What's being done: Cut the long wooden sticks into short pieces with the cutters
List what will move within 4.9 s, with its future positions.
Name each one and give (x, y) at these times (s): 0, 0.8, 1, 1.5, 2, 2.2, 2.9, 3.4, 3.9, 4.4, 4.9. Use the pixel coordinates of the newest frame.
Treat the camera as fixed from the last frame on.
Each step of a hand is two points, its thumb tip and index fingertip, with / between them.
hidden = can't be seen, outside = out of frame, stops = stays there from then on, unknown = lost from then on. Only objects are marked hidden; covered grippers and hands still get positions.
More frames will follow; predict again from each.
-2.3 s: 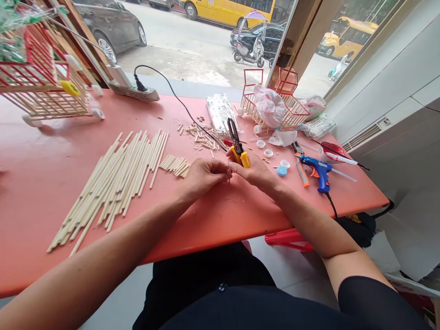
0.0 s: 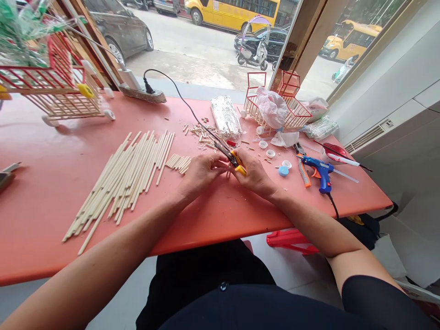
yellow-handled cutters: (233, 159) (245, 147) (245, 147) (241, 148) (237, 158) (237, 159) (237, 161) (235, 161) (238, 162) (235, 162) (234, 165)
short wooden stick piece: (229, 171) (231, 167) (232, 167) (225, 152) (224, 151) (224, 152) (224, 155) (222, 157) (224, 157) (222, 157) (220, 157)
left hand: (231, 169)/(232, 165) (240, 167)/(235, 174) (242, 169)/(235, 175) (234, 157)/(227, 163) (229, 155)/(225, 159) (230, 156)/(226, 159) (232, 160)/(226, 161) (228, 162)/(223, 163) (230, 163)/(225, 162) (230, 162)/(224, 162) (227, 165)/(222, 163)
right hand: (230, 169)/(231, 163) (228, 164)/(234, 155) (228, 164)/(234, 155) (231, 157)/(230, 158) (227, 168)/(225, 166) (227, 170)/(226, 166) (228, 172)/(230, 169) stops

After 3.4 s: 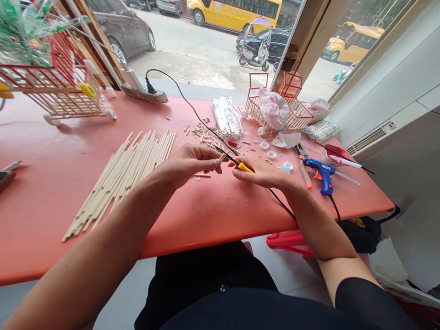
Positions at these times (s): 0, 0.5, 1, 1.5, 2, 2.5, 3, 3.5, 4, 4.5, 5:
yellow-handled cutters: (236, 162) (239, 163) (236, 162) (235, 166) (234, 166) (236, 162) (234, 160) (274, 128) (270, 132) (273, 131) (264, 130)
short wooden stick piece: (223, 158) (225, 158) (224, 158) (221, 158) (222, 159) (223, 155) (221, 154) hidden hidden hidden (213, 140)
left hand: (229, 163)/(224, 163) (231, 164)/(226, 163) (231, 163)/(225, 163) (228, 166)/(223, 163) (228, 166)/(223, 164) (231, 163)/(225, 161) (230, 159)/(224, 160) (205, 159)/(207, 165) (195, 161)/(200, 165) (196, 159)/(201, 164) (219, 143)/(216, 145)
right hand: (229, 172)/(228, 170) (231, 176)/(230, 171) (230, 173)/(229, 171) (230, 175)/(229, 171) (232, 175)/(231, 175) (233, 168)/(229, 166) (230, 164)/(237, 171) (265, 140)/(265, 140) (265, 146)/(267, 143) (266, 143)/(270, 140) (260, 140)/(250, 141)

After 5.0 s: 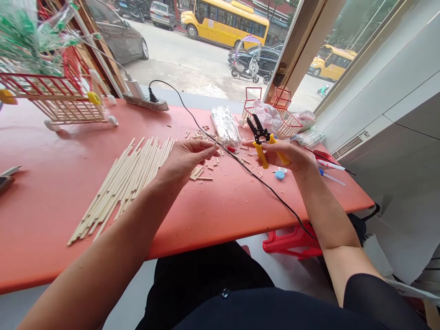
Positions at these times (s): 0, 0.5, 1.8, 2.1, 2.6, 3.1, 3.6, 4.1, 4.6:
yellow-handled cutters: (261, 137) (238, 144) (282, 132) (295, 119) (272, 128) (239, 142) (238, 147) (238, 149) (231, 158)
short wooden stick piece: (217, 146) (220, 151) (221, 152) (222, 152) (226, 157) (228, 162) (229, 166) (229, 163) (224, 161)
left hand: (222, 148)/(219, 150) (233, 150)/(214, 151) (226, 157)/(216, 152) (227, 158)/(216, 152) (233, 163)/(225, 157) (234, 168)/(224, 159) (235, 169)/(228, 167) (236, 168)/(231, 169) (233, 162)/(222, 162)
right hand: (259, 146)/(249, 146) (235, 153)/(223, 154) (282, 119)/(278, 125) (294, 108)/(288, 115) (259, 138)/(260, 134) (228, 156)/(229, 147) (228, 160)/(230, 151) (226, 164)/(228, 152) (223, 169)/(222, 151)

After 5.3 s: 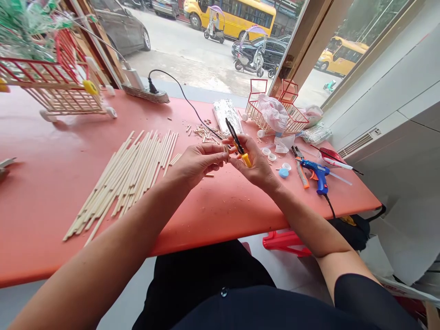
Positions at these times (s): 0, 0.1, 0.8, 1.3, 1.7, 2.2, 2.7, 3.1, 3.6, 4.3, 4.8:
yellow-handled cutters: (241, 149) (242, 149) (243, 150) (281, 120) (238, 148) (238, 149) (237, 148) (237, 149) (237, 150) (238, 149) (239, 147)
left hand: (234, 156)/(228, 155) (235, 157)/(229, 157) (232, 155)/(227, 157) (228, 147)/(224, 151) (198, 157)/(196, 159) (193, 160)/(185, 163) (171, 164)/(159, 170) (164, 173)/(159, 179) (158, 155)/(166, 155) (135, 148)/(141, 145) (163, 162)/(157, 172)
right hand: (227, 158)/(229, 141) (229, 156)/(231, 140) (235, 153)/(234, 141) (267, 132)/(270, 116) (227, 153)/(227, 150) (226, 153)/(227, 153) (227, 153)/(226, 155) (226, 153)/(225, 154) (226, 153)/(224, 155) (229, 152)/(225, 154) (230, 151)/(225, 153)

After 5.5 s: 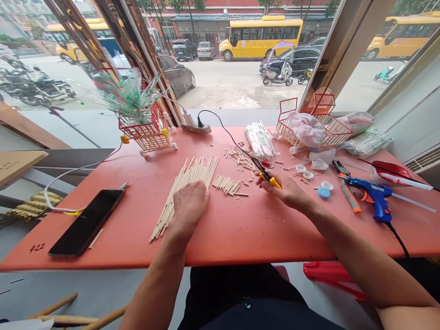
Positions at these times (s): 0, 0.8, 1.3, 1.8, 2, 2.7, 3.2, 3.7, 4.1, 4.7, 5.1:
yellow-handled cutters: (267, 176) (280, 165) (276, 168) (279, 168) (281, 166) (283, 165) (288, 163) stops
long wooden stick: hidden (257, 181) (260, 184) (263, 184) (264, 182) (266, 189) (271, 182) (275, 178) stops
short wooden stick piece: hidden hidden hidden hidden hidden hidden (254, 193) (261, 197) (261, 200) (263, 204) (264, 203)
left hand: (202, 189)/(202, 194) (249, 201)/(239, 206) (248, 213)/(246, 210) (254, 214)/(251, 215) (255, 214)/(251, 215) (237, 193)/(238, 197) (252, 196)/(253, 197) (270, 200)/(258, 203) (270, 205)/(258, 206) (273, 207)/(259, 207) (274, 209)/(266, 210)
right hand: (257, 183)/(255, 179) (270, 171)/(263, 170) (268, 176)/(260, 173) (263, 181)/(264, 174) (265, 180)/(264, 171) (266, 175)/(267, 168) (271, 170)/(272, 164) (274, 167)/(276, 161) (274, 168)/(278, 160) (272, 166)/(275, 162) (271, 167)/(274, 162)

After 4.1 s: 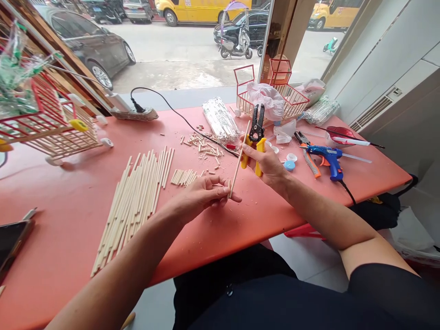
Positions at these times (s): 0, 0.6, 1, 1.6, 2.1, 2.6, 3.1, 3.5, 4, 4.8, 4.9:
yellow-handled cutters: (256, 135) (255, 136) (253, 136) (253, 137) (248, 136) (236, 168) (235, 172) stops
long wooden stick: (240, 159) (239, 160) (239, 161) (238, 162) (234, 158) (205, 130) (224, 138) (226, 139) (227, 138) stops
short wooden stick piece: (229, 186) (231, 189) (232, 189) (232, 190) (227, 184) (200, 166) (213, 172) stops
left hand: (238, 189)/(228, 193) (240, 191)/(228, 194) (242, 193)/(236, 194) (243, 193)/(235, 195) (238, 189)/(229, 190) (213, 170)/(209, 170) (224, 175)/(221, 174) (224, 176)/(223, 176) (223, 176)/(220, 176) stops
right hand: (237, 147)/(241, 138) (234, 146)/(239, 140) (233, 147)/(237, 141) (233, 148)/(238, 141) (234, 147)/(235, 144) (226, 178)/(229, 178) (227, 183)/(231, 182) (225, 182)/(231, 182) (223, 183)/(231, 182) (229, 182)/(232, 181) (230, 181)/(230, 181)

